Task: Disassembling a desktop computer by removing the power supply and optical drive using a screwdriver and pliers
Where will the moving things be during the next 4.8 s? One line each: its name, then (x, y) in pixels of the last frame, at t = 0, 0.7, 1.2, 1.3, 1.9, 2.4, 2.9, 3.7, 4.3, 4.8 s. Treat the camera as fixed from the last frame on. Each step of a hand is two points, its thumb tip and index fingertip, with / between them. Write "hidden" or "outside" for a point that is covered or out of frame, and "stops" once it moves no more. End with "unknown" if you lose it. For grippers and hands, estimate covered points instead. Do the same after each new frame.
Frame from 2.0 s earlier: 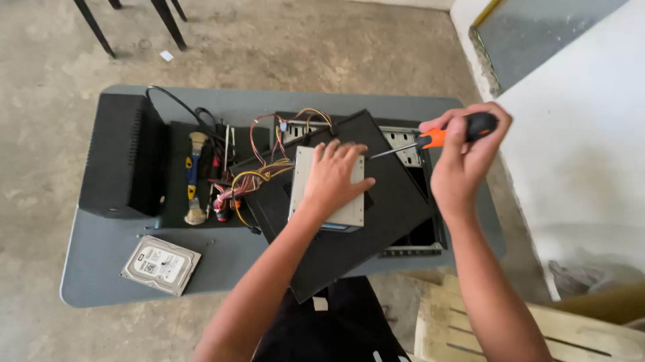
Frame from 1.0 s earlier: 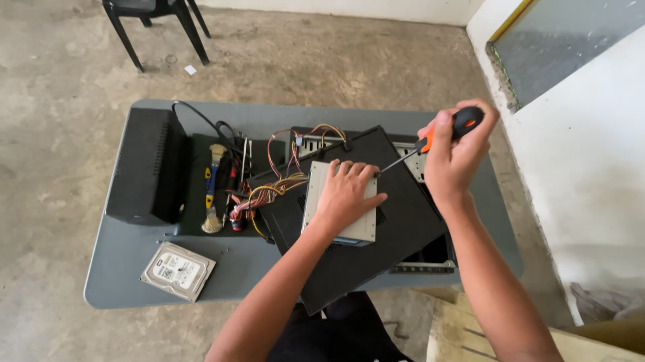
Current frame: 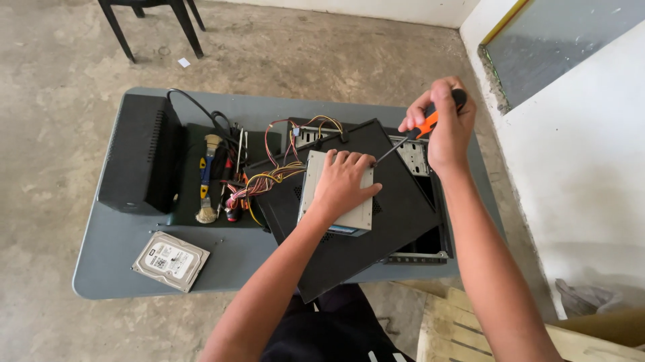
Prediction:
orange and black screwdriver: (419, 130) (406, 118) (412, 128) (410, 121) (416, 127) (410, 131) (403, 129) (428, 141) stops
left hand: (379, 186)/(372, 162) (380, 185)/(370, 164) (381, 190)/(375, 151) (379, 174)/(377, 142) (408, 144)/(412, 114) (409, 141)/(420, 107) (415, 137)/(403, 118) (417, 153)/(415, 155) (370, 176)/(376, 159) (372, 169)/(374, 165)
right hand: (439, 84)/(433, 98) (414, 86)/(433, 94) (416, 96)/(430, 101) (427, 111)/(416, 92) (439, 115)/(425, 101) (421, 114)/(417, 107) (420, 114)/(447, 116) (453, 152)/(447, 127) (446, 152)/(442, 128) (456, 136)/(439, 129)

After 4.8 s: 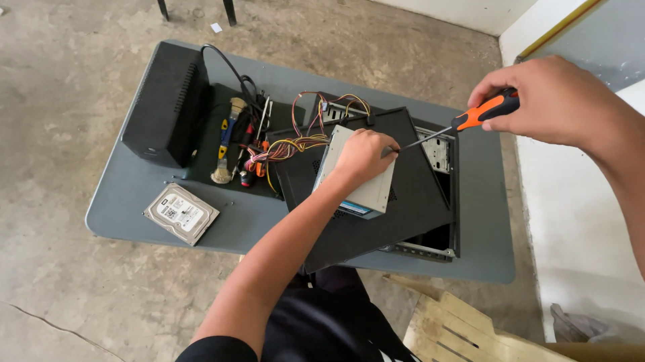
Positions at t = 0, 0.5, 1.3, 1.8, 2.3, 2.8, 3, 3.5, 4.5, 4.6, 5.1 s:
orange and black screwdriver: (462, 122) (535, 113) (469, 140) (384, 157) (380, 158) (375, 153) (371, 153) (348, 146) (348, 166) (352, 151) (363, 133)
left hand: (395, 153)/(396, 150) (429, 188)/(427, 185) (328, 194)/(314, 175) (324, 193)/(323, 181) (324, 194)/(323, 182) (322, 195)/(321, 182) (323, 194)/(321, 182) (324, 195)/(319, 176) (340, 191)/(336, 165) (339, 173)/(349, 143) (356, 161)/(360, 149)
right hand: (494, 123)/(477, 115) (559, 122)/(563, 99) (493, 113)/(499, 120) (400, 141)/(397, 144) (396, 139)/(396, 144) (388, 132)/(392, 137) (382, 133)/(387, 144) (344, 124)/(363, 134) (359, 177)/(345, 175) (334, 176)/(322, 138) (426, 109)/(405, 147)

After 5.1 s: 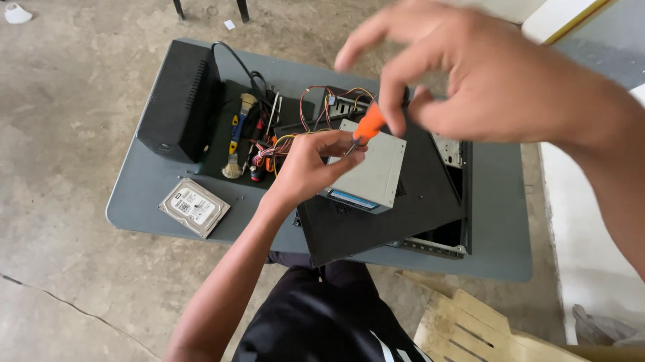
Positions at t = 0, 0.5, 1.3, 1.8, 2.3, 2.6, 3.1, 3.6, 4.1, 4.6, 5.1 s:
orange and black screwdriver: (368, 126) (366, 125) (390, 123) (440, 125) (543, 143) (545, 141) (475, 160) (468, 164) (468, 161) (461, 171) (443, 163)
left hand: (363, 154)/(367, 143) (367, 154)/(368, 151) (327, 182)/(341, 164) (352, 175)/(356, 165) (429, 203)/(426, 206) (431, 207)/(424, 172) (384, 214)/(395, 189) (391, 212)/(394, 200) (390, 212)/(394, 198) (391, 211)/(394, 199) (375, 208)/(401, 193)
right hand: (430, 99)/(407, 139) (437, 102)/(385, 129) (409, 121)/(395, 111) (483, 121)/(476, 102) (577, 126)/(591, 106) (603, 130)/(611, 106) (510, 138)/(513, 130) (499, 141)/(505, 133) (501, 139)/(508, 128) (486, 158)/(490, 142) (466, 160)/(462, 123)

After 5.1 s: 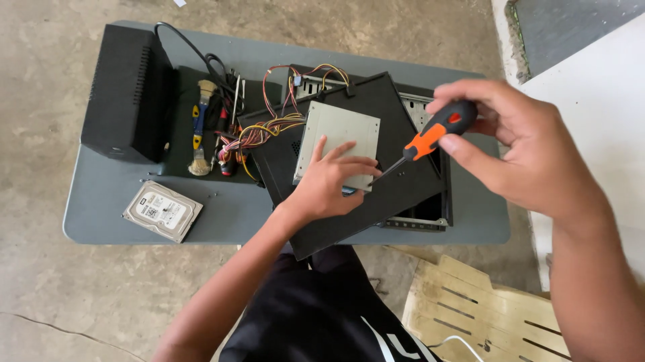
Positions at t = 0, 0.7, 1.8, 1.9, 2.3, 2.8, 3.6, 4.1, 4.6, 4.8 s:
orange and black screwdriver: (421, 145) (429, 150) (414, 86) (396, 85) (379, 81) (377, 80) (348, 76) (352, 50) (352, 55) (358, 54)
left hand: (355, 193)/(380, 175) (417, 175)/(400, 169) (339, 118)/(309, 84) (342, 119)/(317, 91) (340, 120)/(322, 100) (337, 118)/(320, 99) stops
right hand: (445, 140)/(439, 99) (435, 144)/(459, 127) (436, 69)/(435, 73) (414, 67)/(412, 72) (393, 64)/(394, 71) (389, 63)/(392, 70) (345, 54)/(364, 58) (349, 13)/(369, 20) (354, 18)/(365, 27) (370, 17)/(381, 22)

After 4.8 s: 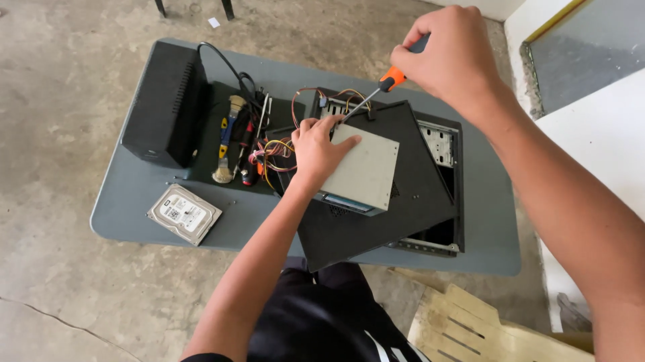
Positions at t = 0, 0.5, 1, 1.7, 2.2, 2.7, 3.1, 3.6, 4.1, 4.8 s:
orange and black screwdriver: (387, 83) (392, 86) (391, 84) (389, 86) (388, 91) (407, 94) (400, 97) (394, 97) (398, 100) (409, 113)
left hand: (358, 140)/(343, 118) (359, 139)/(344, 122) (358, 140)/(341, 124) (357, 139)/(342, 128) (360, 140)/(330, 117) (362, 142)/(332, 130) (356, 178)/(322, 155) (343, 185)/(320, 183) (354, 175)/(326, 150) (356, 190)/(310, 164)
right hand: (401, 53)/(410, 58) (406, 56)/(414, 61) (410, 54)/(414, 61) (404, 55)/(410, 62) (378, 79)/(398, 60) (426, 97)/(426, 66) (412, 82)/(426, 87) (404, 80)/(417, 86) (388, 83)/(419, 108) (419, 104)/(441, 119)

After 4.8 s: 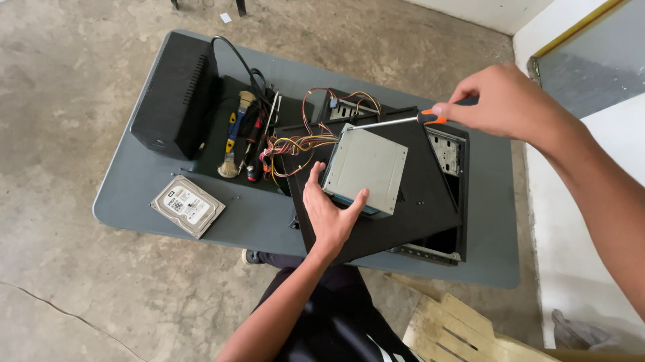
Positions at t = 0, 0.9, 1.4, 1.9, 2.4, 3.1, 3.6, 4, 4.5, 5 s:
orange and black screwdriver: (423, 118) (425, 111) (421, 107) (418, 96) (424, 101) (417, 101) (422, 113) (422, 123) (425, 128) (422, 121)
gray power supply with colored wires: (366, 170) (366, 170) (366, 169) (366, 170) (366, 170) (367, 167) (354, 175) stops
left hand: (363, 191)/(319, 163) (363, 192)/(326, 169) (363, 192)/(326, 168) (363, 192)/(327, 169) (363, 192)/(327, 168) (363, 190)/(328, 166) (336, 191)/(315, 160) (333, 190)/(315, 161) (333, 190)/(315, 161) (352, 146)/(345, 119)
right hand: (435, 110)/(455, 126) (444, 92)/(447, 95) (435, 91)/(439, 98) (448, 101)/(424, 87) (444, 103)/(440, 80) (440, 107)/(423, 94) (442, 114)/(437, 86) (442, 112)/(438, 113) (442, 127)/(440, 124) (435, 133)/(435, 112)

